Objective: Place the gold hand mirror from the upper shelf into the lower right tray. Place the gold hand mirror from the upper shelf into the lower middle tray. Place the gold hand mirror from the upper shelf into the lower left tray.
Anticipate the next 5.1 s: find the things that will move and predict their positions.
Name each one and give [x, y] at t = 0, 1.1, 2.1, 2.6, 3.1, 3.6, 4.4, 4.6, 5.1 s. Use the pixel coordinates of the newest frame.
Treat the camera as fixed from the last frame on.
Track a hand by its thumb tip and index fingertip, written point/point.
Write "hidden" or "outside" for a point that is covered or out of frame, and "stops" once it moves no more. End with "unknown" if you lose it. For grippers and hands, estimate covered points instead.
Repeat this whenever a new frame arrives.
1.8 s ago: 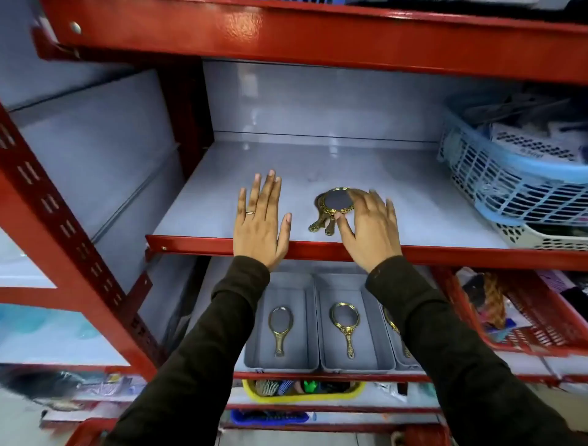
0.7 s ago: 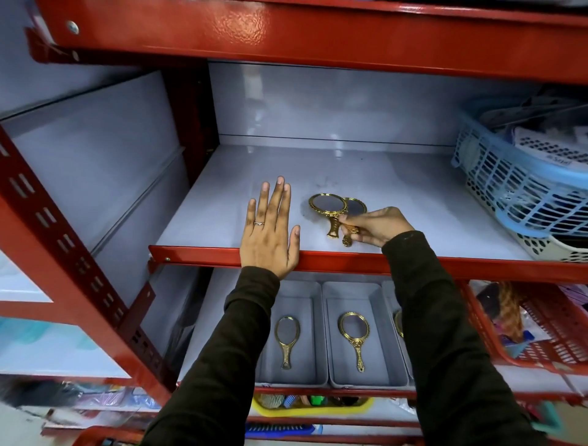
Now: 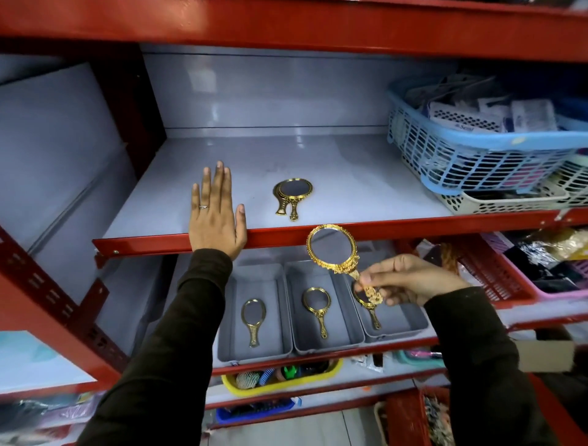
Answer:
ornate oval gold hand mirror: [340, 257] [368, 293] stops
round gold hand mirror: [295, 193] [295, 193] [294, 192] [294, 192] [306, 297] [314, 303] [313, 308] stops
right hand: [364, 281]/[355, 285] [382, 307]/[380, 305] [280, 210]/[300, 198] [305, 219]/[302, 219] [323, 317]/[323, 317] [322, 322]/[327, 323] [290, 204]/[294, 204] [281, 200]/[292, 194] [281, 206]/[289, 205]

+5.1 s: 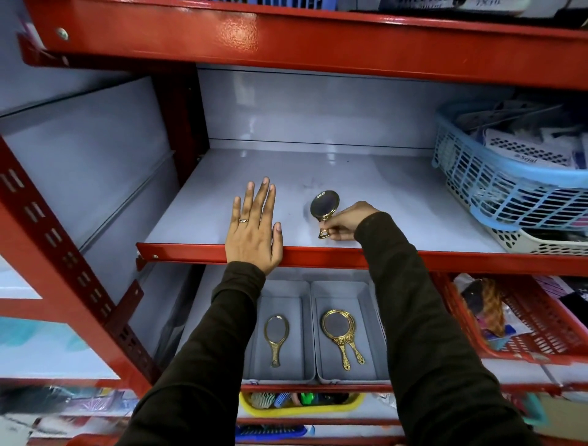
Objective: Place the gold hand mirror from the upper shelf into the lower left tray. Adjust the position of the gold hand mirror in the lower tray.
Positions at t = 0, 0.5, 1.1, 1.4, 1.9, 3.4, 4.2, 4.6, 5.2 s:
small gold hand mirror: [324, 211] [306, 313] [278, 333] stops
ornate oval gold hand mirror: [391, 333] [391, 333] [391, 333] [391, 333] [391, 333] [405, 328] [407, 329] hidden hidden
left hand: [276, 225]/[266, 186] [275, 224]/[265, 187] [275, 225]/[267, 187] [275, 225]/[268, 187] [290, 247]/[282, 208] [402, 311]/[401, 332] [400, 312]/[398, 333] [395, 307]/[396, 320] [396, 306]/[396, 320]
right hand: [320, 227]/[326, 226] [320, 338]/[317, 337] [278, 347]/[284, 348] [291, 334]/[290, 341] [332, 327]/[326, 329] [425, 334]/[417, 348] [423, 329]/[417, 344] [418, 320]/[407, 327] [419, 321]/[409, 326]

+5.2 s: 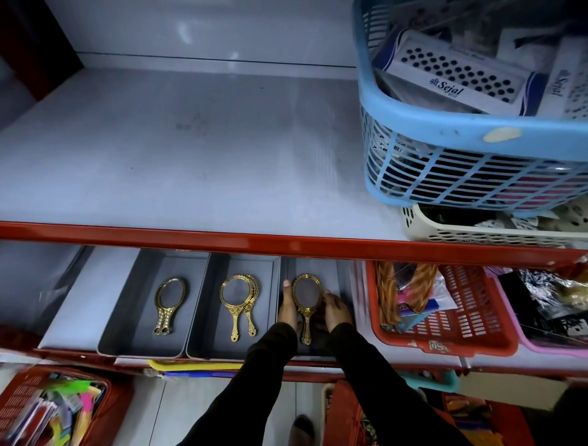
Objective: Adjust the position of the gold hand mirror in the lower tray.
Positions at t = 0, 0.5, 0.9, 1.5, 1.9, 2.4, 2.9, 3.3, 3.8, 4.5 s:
left hand: [287, 281]/[296, 293] [292, 280]/[303, 290] [234, 264]/[252, 266] [202, 289]/[223, 302] [209, 285]/[232, 300] [216, 288]/[240, 308] [229, 292]/[251, 320] [180, 271]/[209, 285] [107, 282]/[135, 297] [121, 279]/[152, 298]
right hand: [324, 294]/[315, 297] [328, 288]/[322, 297] [300, 265]/[287, 273] [254, 290]/[251, 305] [252, 290]/[244, 306] [250, 296]/[237, 313] [251, 306]/[246, 321] [247, 280]/[233, 295] [170, 272]/[185, 296] [164, 283]/[172, 297]

